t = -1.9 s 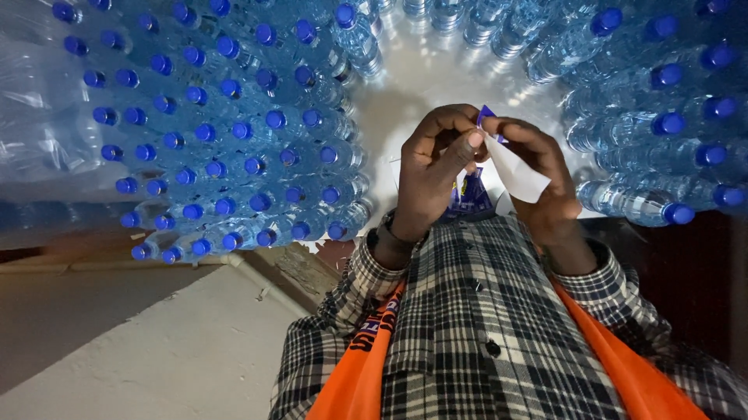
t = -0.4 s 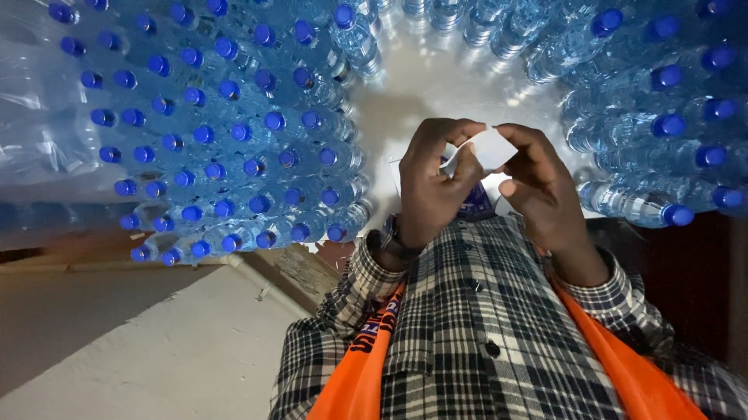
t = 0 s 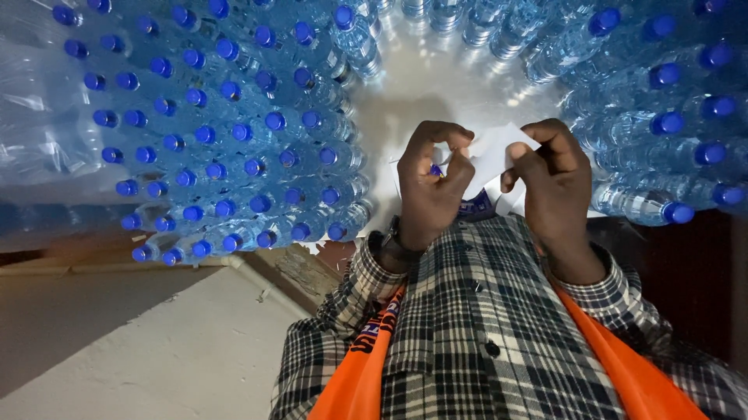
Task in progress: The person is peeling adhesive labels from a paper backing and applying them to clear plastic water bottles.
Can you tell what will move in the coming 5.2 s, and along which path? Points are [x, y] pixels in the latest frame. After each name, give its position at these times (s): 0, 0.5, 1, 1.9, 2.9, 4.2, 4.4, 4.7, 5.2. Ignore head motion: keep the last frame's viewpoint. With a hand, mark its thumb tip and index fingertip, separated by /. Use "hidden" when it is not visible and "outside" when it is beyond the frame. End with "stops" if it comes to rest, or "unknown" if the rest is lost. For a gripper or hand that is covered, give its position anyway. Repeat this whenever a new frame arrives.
purple adhesive label: [442, 163] [450, 167] [411, 138] [509, 121] [558, 165] [468, 150] [463, 139] [453, 144] [455, 149]
white backing paper strip: [497, 149] [514, 148] [575, 126] [607, 137] hidden hidden hidden hidden hidden
clear water bottle with blue cap: hidden hidden hidden hidden hidden [456, 86] [455, 87] [455, 87] [458, 101]
left hand: [460, 152]/[467, 142] [489, 150]/[470, 137] [421, 135]/[411, 133] [501, 120]/[506, 106] [536, 147]/[539, 140] [464, 104]/[440, 101] [451, 125]/[428, 120] [433, 130]/[432, 137] [437, 136]/[431, 141]
right hand: [519, 144]/[518, 140] [536, 147]/[536, 143] [616, 122]/[622, 125] [655, 133]/[656, 136] [583, 206]/[591, 158] [482, 145]/[483, 142] [473, 139]/[475, 138] [468, 136]/[470, 139] [469, 134]/[473, 138]

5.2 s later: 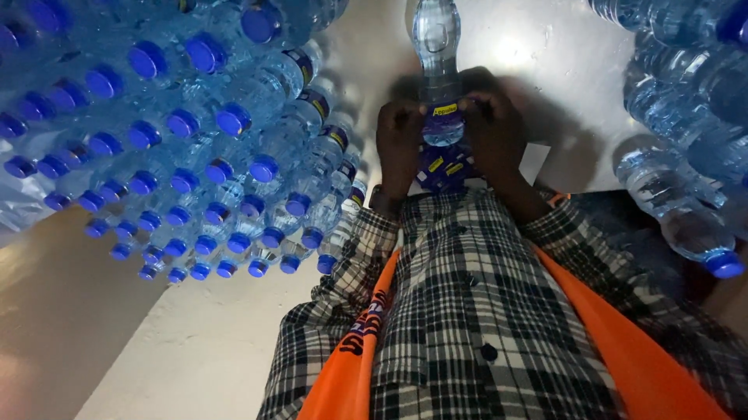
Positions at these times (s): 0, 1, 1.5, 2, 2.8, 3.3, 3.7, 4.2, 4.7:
purple adhesive label: [443, 115] [441, 111] [462, 107] [432, 107] hidden hidden hidden hidden hidden
clear water bottle with blue cap: [438, 64] [444, 62] [452, 65] [419, 55] [317, 36] [309, 41] hidden hidden hidden
label with white paper backing: hidden hidden hidden hidden hidden hidden [483, 139] [501, 153] [504, 146]
left hand: [419, 102]/[413, 107] [449, 123]/[424, 81] [416, 85]/[439, 72] [439, 86]/[405, 63] [354, 34]/[298, 31] [394, 99]/[365, 87] [483, 125]/[486, 108] [489, 139]/[482, 120] [490, 140]/[491, 113]
right hand: [458, 96]/[464, 98] [471, 76]/[462, 73] [493, 70]/[447, 74] [408, 135]/[413, 77] [458, 145]/[467, 128] [468, 153]/[463, 138] [504, 136]/[499, 133] [524, 138]/[522, 142] [525, 128]/[525, 130]

